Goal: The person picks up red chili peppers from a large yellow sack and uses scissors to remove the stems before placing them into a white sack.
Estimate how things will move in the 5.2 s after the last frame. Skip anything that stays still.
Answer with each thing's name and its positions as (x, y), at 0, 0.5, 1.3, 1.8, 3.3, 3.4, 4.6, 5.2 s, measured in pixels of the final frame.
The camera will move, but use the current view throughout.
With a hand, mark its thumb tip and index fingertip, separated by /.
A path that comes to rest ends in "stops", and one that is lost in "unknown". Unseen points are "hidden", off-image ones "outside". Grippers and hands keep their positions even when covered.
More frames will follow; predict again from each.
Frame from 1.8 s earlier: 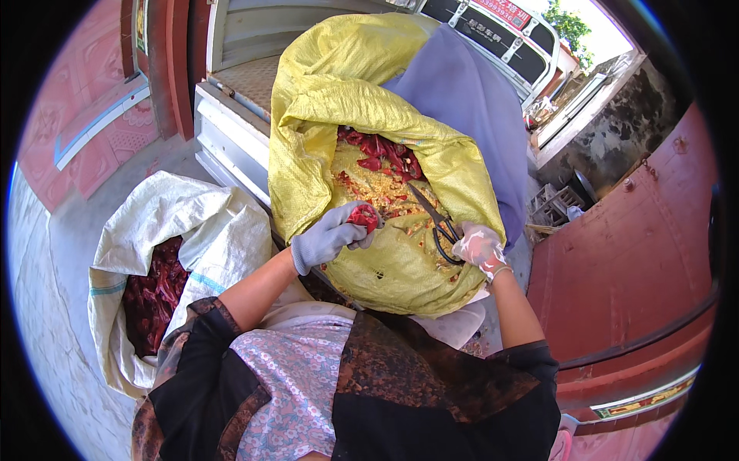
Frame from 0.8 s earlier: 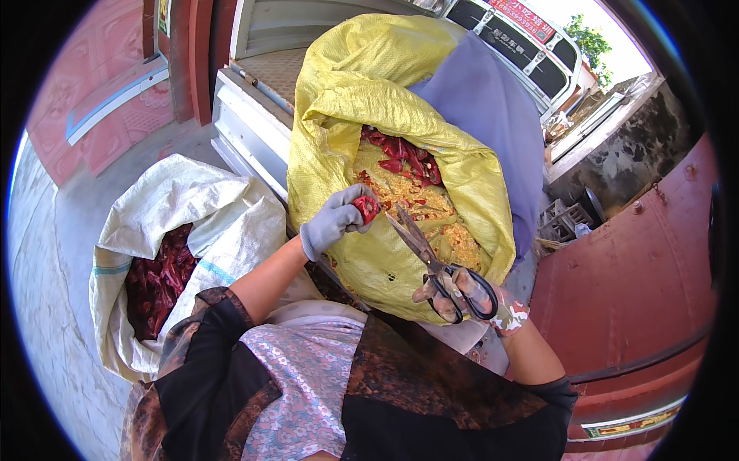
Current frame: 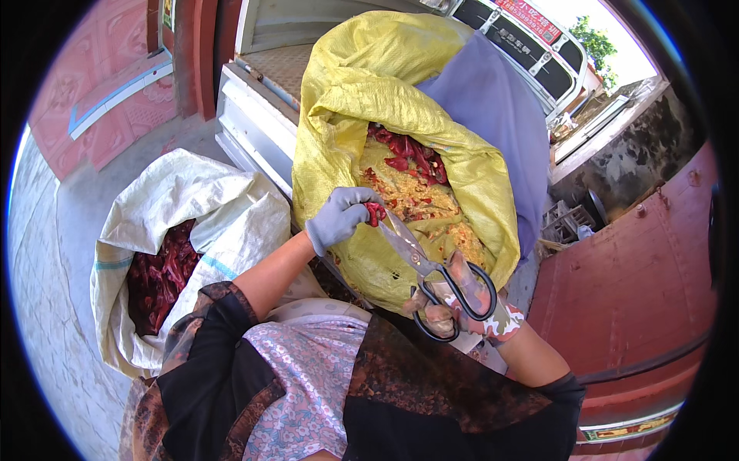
black-handled scissors: (425, 269) (404, 257) (416, 256) (425, 262) (396, 256) (394, 256) (403, 261) (441, 258)
bunch of red chili peppers: (374, 213) (367, 197) (371, 187) (371, 201) stops
left hand: (363, 215)/(381, 211) (360, 203)/(374, 200) (360, 195)/(379, 190) (364, 205)/(380, 201) (375, 218)/(372, 215) (374, 218)/(370, 218) (382, 203)/(373, 211) (366, 202)/(382, 204)
right hand: (461, 252)/(415, 299) (441, 246)/(387, 291) (448, 261)/(397, 288) (454, 246)/(411, 297) (433, 248)/(398, 294) (434, 249)/(395, 294) (436, 251)/(412, 295) (426, 287)/(425, 272)

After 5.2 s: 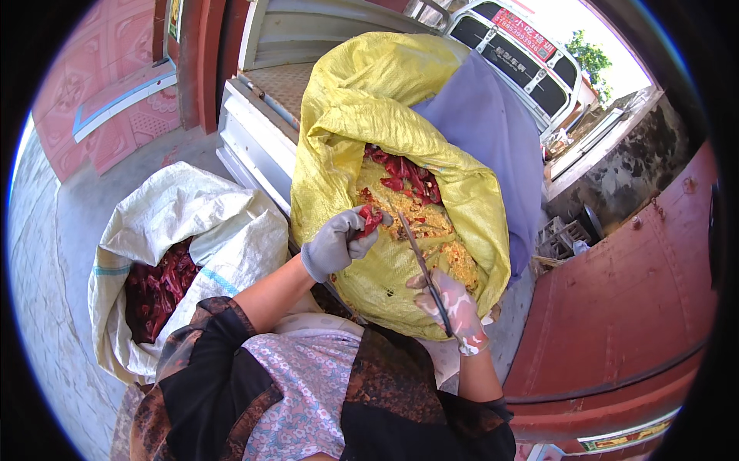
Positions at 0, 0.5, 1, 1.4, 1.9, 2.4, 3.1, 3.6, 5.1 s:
black-handled scissors: (426, 274) (419, 258) (414, 260) (413, 261) (448, 246) (454, 253) stops
bunch of red chili peppers: (368, 220) (372, 222) (373, 228) (375, 233) (371, 227) (366, 223) (360, 229) (372, 219) (391, 217)
red chili pepper: hidden hidden hidden hidden hidden hidden (394, 205) (395, 226) hidden
left hand: (360, 221)/(376, 224) (376, 225)/(383, 228) (374, 235)/(385, 230) (374, 235)/(385, 234) (363, 229)/(379, 234) (362, 242)/(384, 218) (368, 208)/(381, 219) (383, 229)/(387, 230) (398, 230)/(389, 236)
right hand: (418, 303)/(418, 289) (393, 294)/(432, 269) (394, 289)/(430, 273) (400, 285)/(432, 277) (442, 263)/(467, 257) (405, 195)/(404, 189) (410, 212)/(404, 196) (414, 221)/(414, 206) (417, 211)/(410, 206)

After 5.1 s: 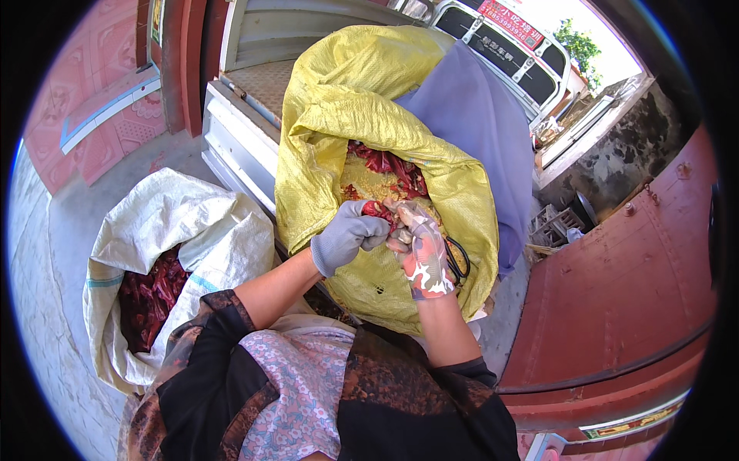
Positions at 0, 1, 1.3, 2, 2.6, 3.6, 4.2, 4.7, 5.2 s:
black-handled scissors: (450, 249) (449, 247) (429, 254) (402, 254) (401, 264) (433, 253) (433, 253) (433, 253) hidden
bunch of red chili peppers: (376, 214) (352, 214) (352, 216) (351, 218) (352, 220) (354, 222) (349, 214) (364, 216) (366, 220)
handful of red chili peppers: hidden hidden hidden hidden hidden hidden (410, 193) (379, 232) (386, 225)
left hand: (384, 227)/(375, 234) (364, 220)/(357, 235) (363, 226)/(358, 234) (363, 231)/(367, 230) (359, 227)/(359, 232) (358, 227)/(366, 232) (355, 217)/(362, 219) (379, 220)/(388, 209) (381, 228)/(386, 206)
right hand: (404, 207)/(397, 202) (457, 264)/(463, 258) (419, 281)/(435, 256) (389, 289)/(422, 263) (385, 284)/(409, 277) (413, 194)/(416, 191) (416, 185)/(424, 183) (389, 211)/(388, 198) (401, 217)/(397, 206)

